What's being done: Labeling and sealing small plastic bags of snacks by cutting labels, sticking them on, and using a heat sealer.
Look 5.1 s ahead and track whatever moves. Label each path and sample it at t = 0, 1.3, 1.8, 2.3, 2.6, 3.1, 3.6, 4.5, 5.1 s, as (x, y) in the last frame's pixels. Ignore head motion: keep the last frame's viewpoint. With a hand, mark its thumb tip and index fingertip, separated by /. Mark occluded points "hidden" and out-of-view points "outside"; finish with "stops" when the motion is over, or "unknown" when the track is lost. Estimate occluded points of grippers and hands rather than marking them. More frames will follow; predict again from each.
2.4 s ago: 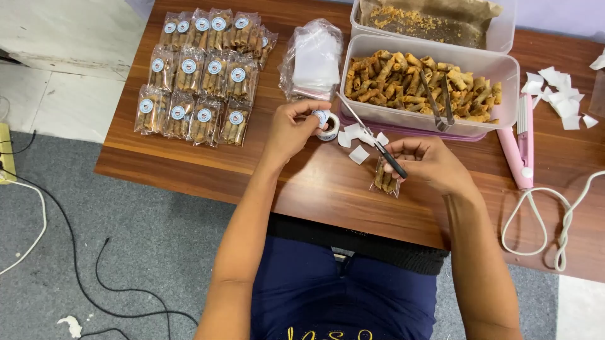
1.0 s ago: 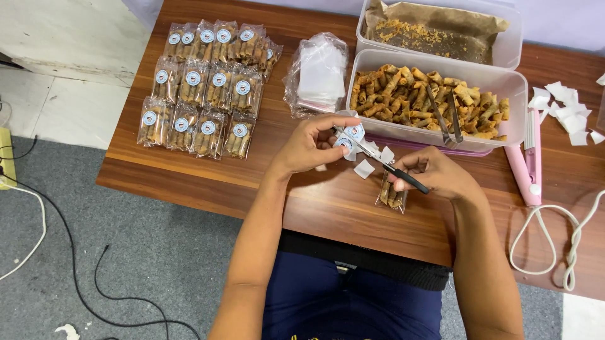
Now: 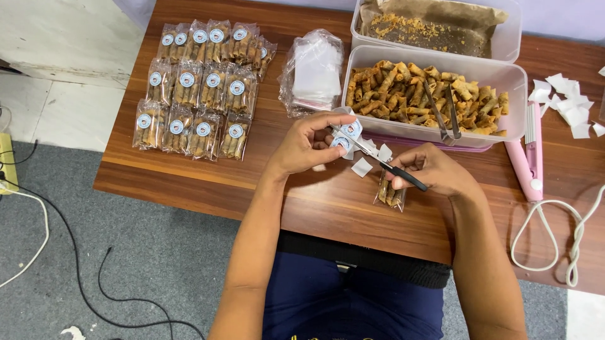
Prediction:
black-handled scissors: (378, 161) (378, 161) (377, 164) (376, 164) (376, 164) (375, 164) (378, 163) (449, 168) (446, 166)
left hand: (344, 153)/(349, 117) (342, 156)/(350, 118) (344, 157)/(351, 118) (343, 158)/(352, 118) (343, 159)/(351, 119) (344, 159)/(351, 119) (343, 158)/(350, 118) (338, 149)/(344, 117) (340, 140)/(341, 120)
right hand: (387, 185)/(385, 179) (386, 190)/(387, 181) (384, 200)/(386, 188) (384, 195)/(385, 184) (384, 194)/(385, 184) (384, 191)/(389, 185) (384, 191)/(390, 186) (463, 190)/(475, 199) (469, 186)/(473, 180)

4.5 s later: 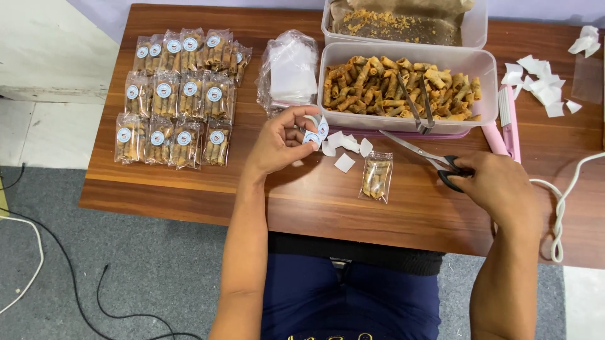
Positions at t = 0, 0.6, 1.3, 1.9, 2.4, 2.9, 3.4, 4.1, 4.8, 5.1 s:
black-handled scissors: (427, 156) (431, 157) (431, 152) (430, 149) (430, 150) (442, 156) stops
round blue label sticker: (311, 140) (313, 132) (354, 152) (377, 150) (377, 147) (370, 137) (371, 142) (369, 142) (363, 140) (363, 140)
left hand: (316, 147)/(319, 115) (317, 138)/(316, 118) (358, 157)/(359, 146) (373, 150)/(382, 140) (373, 149)/(377, 140) (367, 140)/(364, 126) (362, 139)/(362, 126) (362, 142)/(359, 130) (359, 137)/(357, 123) (359, 137)/(357, 123)
right hand: (442, 177)/(456, 184) (449, 172)/(453, 166) (459, 164)/(463, 163) (475, 160)/(463, 154) (453, 163)/(459, 155) (377, 141)/(375, 128) (378, 138)/(377, 132) (375, 136)/(376, 131) (362, 142)/(360, 130) (363, 142)/(361, 132)

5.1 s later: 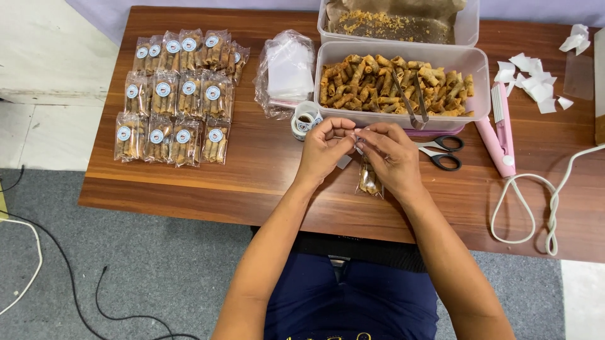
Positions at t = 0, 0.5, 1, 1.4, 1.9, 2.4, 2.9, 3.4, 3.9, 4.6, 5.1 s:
round blue label sticker: (358, 139) (357, 139) (359, 138) (359, 139) (361, 142) (364, 143) (363, 130) (368, 136) (383, 169) (377, 170) (377, 170)
white label backing paper: hidden hidden hidden hidden (334, 136) (342, 149) (351, 164) (351, 164) hidden hidden hidden
left hand: (355, 136)/(353, 123) (356, 135)/(354, 123) (356, 136)/(355, 123) (355, 137)/(353, 124) (344, 137)/(349, 132) (358, 143)/(360, 139) (357, 130)/(358, 125) (360, 131)/(361, 127) (363, 154)/(362, 150) (370, 187)/(371, 163) (373, 187)/(371, 168)
right hand: (359, 141)/(357, 131) (359, 139)/(356, 131) (360, 139)/(359, 130) (362, 141)/(362, 136) (366, 141)/(367, 140) (366, 142)/(364, 138) (367, 138)/(372, 132) (371, 140)/(374, 140) (391, 166)/(386, 170) (386, 168)/(380, 171) (384, 170)/(384, 171)

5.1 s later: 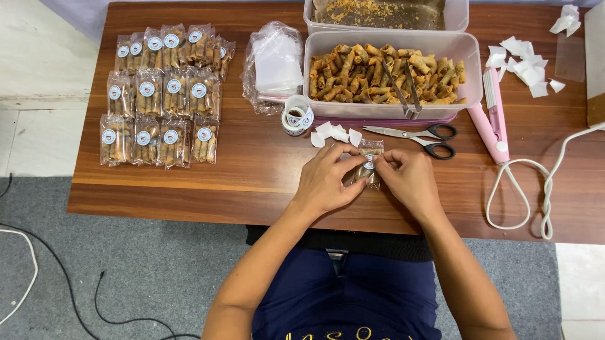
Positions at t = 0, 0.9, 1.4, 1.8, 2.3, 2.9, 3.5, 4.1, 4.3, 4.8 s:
round blue label sticker: (370, 162) (370, 162) (367, 159) (367, 154) (365, 152) (366, 148) (367, 147) (358, 160) (351, 162) (354, 163)
small clear bag of snack rolls: (368, 165) (368, 165) (367, 162) (366, 157) (365, 156) (365, 153) (364, 147) (357, 153) (352, 159) (353, 164)
left hand: (366, 180)/(364, 161) (367, 179)/(363, 164) (367, 179)/(361, 164) (368, 175)/(363, 159) (364, 172)/(361, 155) (361, 167)/(360, 152) (361, 160)/(344, 146) (358, 155)/(356, 143) (342, 144)/(347, 138) (350, 149)/(349, 137)
right hand: (377, 162)/(377, 164) (375, 160)/(389, 160) (369, 161)/(380, 159) (374, 152)/(380, 142) (368, 158)/(367, 149) (370, 153)/(382, 141) (366, 151)/(375, 129) (360, 149)/(362, 142) (352, 155)/(354, 147) (352, 151)/(353, 142)

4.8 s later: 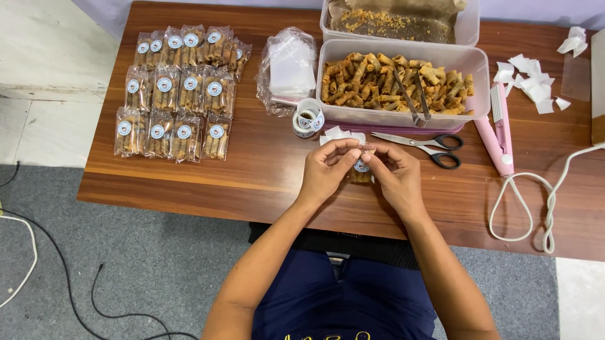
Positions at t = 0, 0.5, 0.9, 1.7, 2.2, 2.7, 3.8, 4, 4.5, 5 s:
round blue label sticker: (362, 165) (365, 163) (365, 162) (366, 160) (362, 159) (260, 137) (223, 144) stops
small clear bag of snack rolls: (362, 165) (364, 162) (363, 160) (364, 158) (361, 160) (260, 138) (225, 146) (224, 140) (224, 146) (224, 146)
left hand: (358, 152)/(358, 140) (364, 158)/(364, 143) (363, 157)/(365, 144) (364, 156)/(366, 139) (362, 155)/(359, 133) (262, 159)/(244, 136) (222, 160)/(216, 151) (233, 143)/(225, 132) (285, 98)/(285, 86) (295, 97)/(293, 86)
right hand: (361, 154)/(363, 145) (416, 159)/(418, 152) (487, 141)/(505, 130) (492, 129)/(510, 134) (366, 164)/(369, 157) (264, 143)/(268, 141) (235, 150)/(240, 140) (245, 136)/(245, 121) (300, 83)/(300, 86) (302, 88)/(308, 90)

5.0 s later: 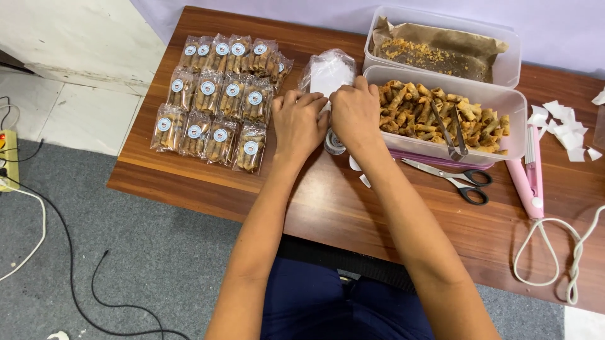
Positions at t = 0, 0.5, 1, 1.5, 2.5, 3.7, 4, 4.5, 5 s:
empty clear plastic bag: hidden hidden (343, 95) (391, 122) (389, 124) (379, 107) stops
metal tongs: (450, 130) (450, 130) (450, 130) (450, 130) (450, 130) (486, 104) (495, 97) (484, 101) (494, 107)
left hand: (325, 112)/(326, 101) (321, 106)/(323, 101) (330, 101)/(326, 92) (373, 115)/(376, 106) (369, 118)/(370, 110) (353, 107)/(353, 102) stops
right hand: (332, 104)/(338, 106) (343, 108)/(334, 100) (359, 97)/(360, 89) (409, 115)/(406, 110) (408, 120)/(407, 122) (485, 118)/(514, 97) (504, 106)/(512, 94) (492, 105)/(503, 97) (506, 108)/(511, 104)

